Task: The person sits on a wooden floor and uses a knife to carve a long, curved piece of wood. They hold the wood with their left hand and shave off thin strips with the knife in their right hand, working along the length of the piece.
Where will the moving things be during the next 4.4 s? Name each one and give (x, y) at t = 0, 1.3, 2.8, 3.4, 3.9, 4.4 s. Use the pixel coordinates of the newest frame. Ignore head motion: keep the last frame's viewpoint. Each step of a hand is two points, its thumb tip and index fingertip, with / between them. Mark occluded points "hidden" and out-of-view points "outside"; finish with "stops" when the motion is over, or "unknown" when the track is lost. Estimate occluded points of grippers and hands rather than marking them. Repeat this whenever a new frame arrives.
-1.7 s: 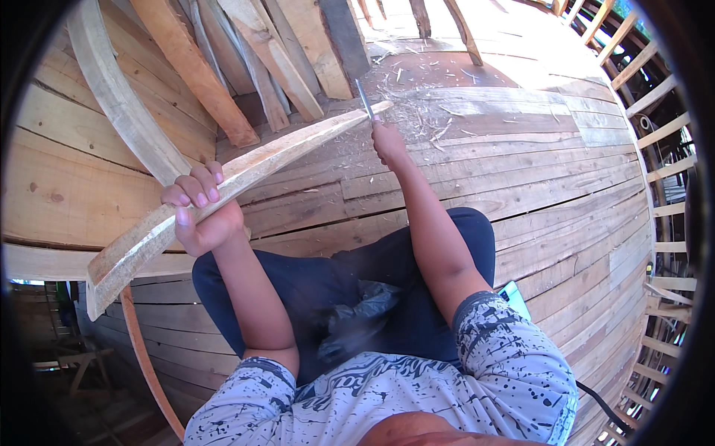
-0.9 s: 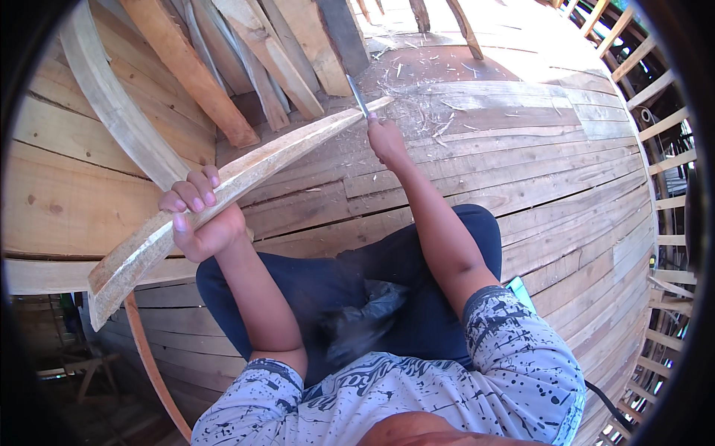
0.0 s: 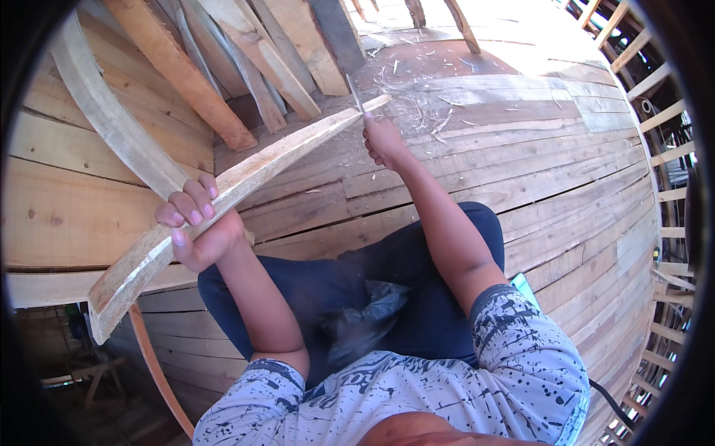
long curved piece of wood: (250, 172) (223, 187) (269, 180) (291, 147) (290, 160) (314, 159)
metal carving knife: (359, 103) (297, 126) (324, 114) (353, 107) (317, 119) (391, 101)
left hand: (176, 235)/(179, 224) (152, 229)/(164, 193) (199, 217)/(184, 207) (200, 212)/(185, 194) (214, 237)/(193, 215) (242, 243)/(217, 214)
right hand: (366, 114)/(367, 136) (318, 149)/(326, 164) (348, 132)/(353, 148) (363, 124)/(366, 142) (344, 129)/(352, 148) (400, 120)/(400, 131)

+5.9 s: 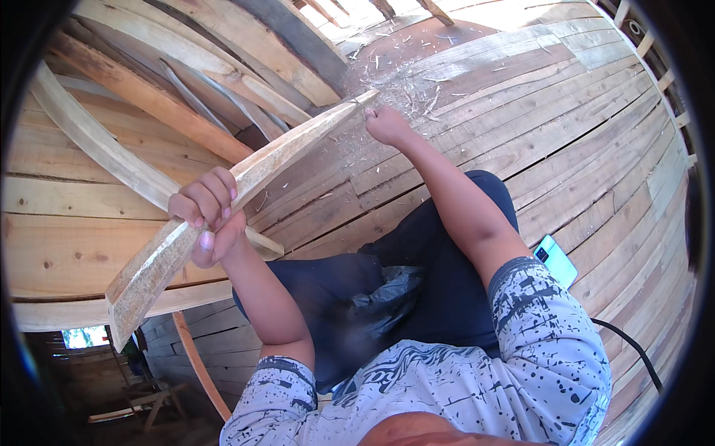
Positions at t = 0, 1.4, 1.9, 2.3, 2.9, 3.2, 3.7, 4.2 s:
long curved piece of wood: (261, 167) (239, 171) (240, 172) (238, 174) (248, 165) (248, 165) (238, 172) (241, 168)
metal carving knife: (355, 101) (330, 111) (288, 139) (302, 132) (352, 104) (353, 103) (334, 114) (355, 103)
left hand: (211, 234)/(196, 224) (180, 237)/(177, 233) (176, 231)/(171, 226) (179, 242)/(173, 235) (183, 239)/(179, 234) (184, 240)/(179, 234) (182, 242)/(178, 236) (179, 237)/(176, 231)
right hand: (365, 110)/(374, 124) (340, 119)/(354, 131) (304, 145)/(318, 153) (315, 133)/(333, 149) (360, 113)/(371, 126) (363, 110)/(374, 122) (342, 119)/(355, 132) (363, 108)/(373, 118)

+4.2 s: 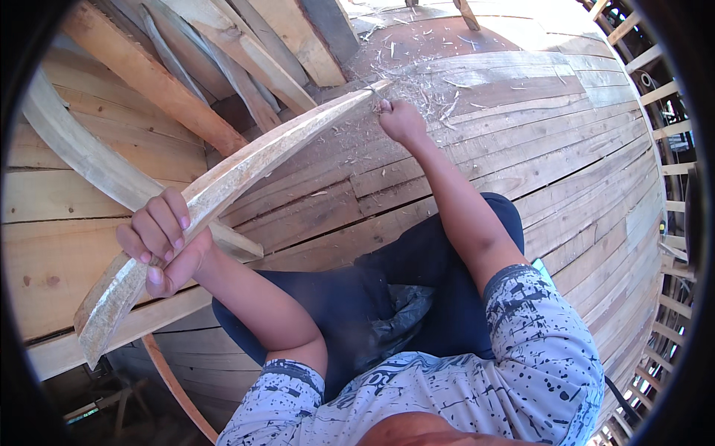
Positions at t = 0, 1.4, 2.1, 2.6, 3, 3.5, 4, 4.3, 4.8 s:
long curved piece of wood: (246, 167) (242, 167) (252, 174) (254, 174) (250, 169) (242, 174) (234, 178) (235, 177) (240, 175)
metal carving knife: (372, 91) (312, 117) (337, 110) (336, 113) (351, 102) (377, 87) (309, 124) (333, 110) (333, 114)
left hand: (154, 274)/(147, 259) (152, 278)/(141, 265) (174, 299)/(161, 285) (178, 304)/(164, 290) (167, 289)/(156, 274) (170, 288)/(156, 274) (156, 278)/(145, 265) (162, 283)/(149, 269) (167, 297)/(156, 279)
right hand: (382, 99)/(388, 113) (326, 123)/(339, 141) (347, 115)/(360, 134) (348, 118)/(360, 137) (369, 113)/(378, 130) (381, 101)/(387, 123) (330, 124)/(346, 143) (345, 115)/(357, 137) (352, 115)/(362, 136)

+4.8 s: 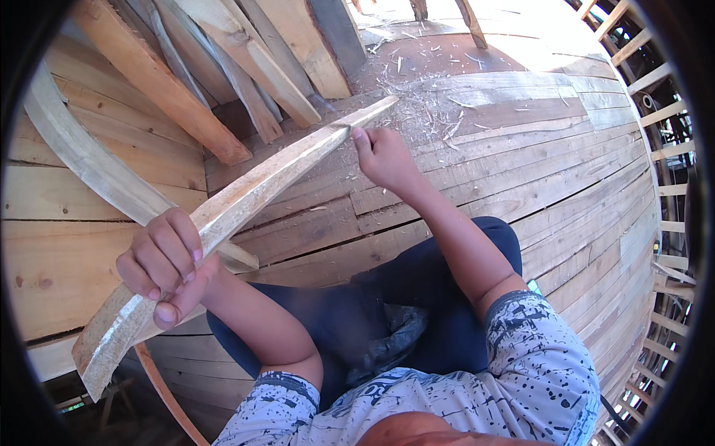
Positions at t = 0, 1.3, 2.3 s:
metal carving knife: (343, 126) (364, 110) (388, 102)
left hand: (170, 316)/(157, 295) (153, 285)/(143, 268) (165, 300)/(153, 280)
right hand: (363, 129)/(371, 151) (369, 118)/(377, 139) (392, 111)/(397, 129)

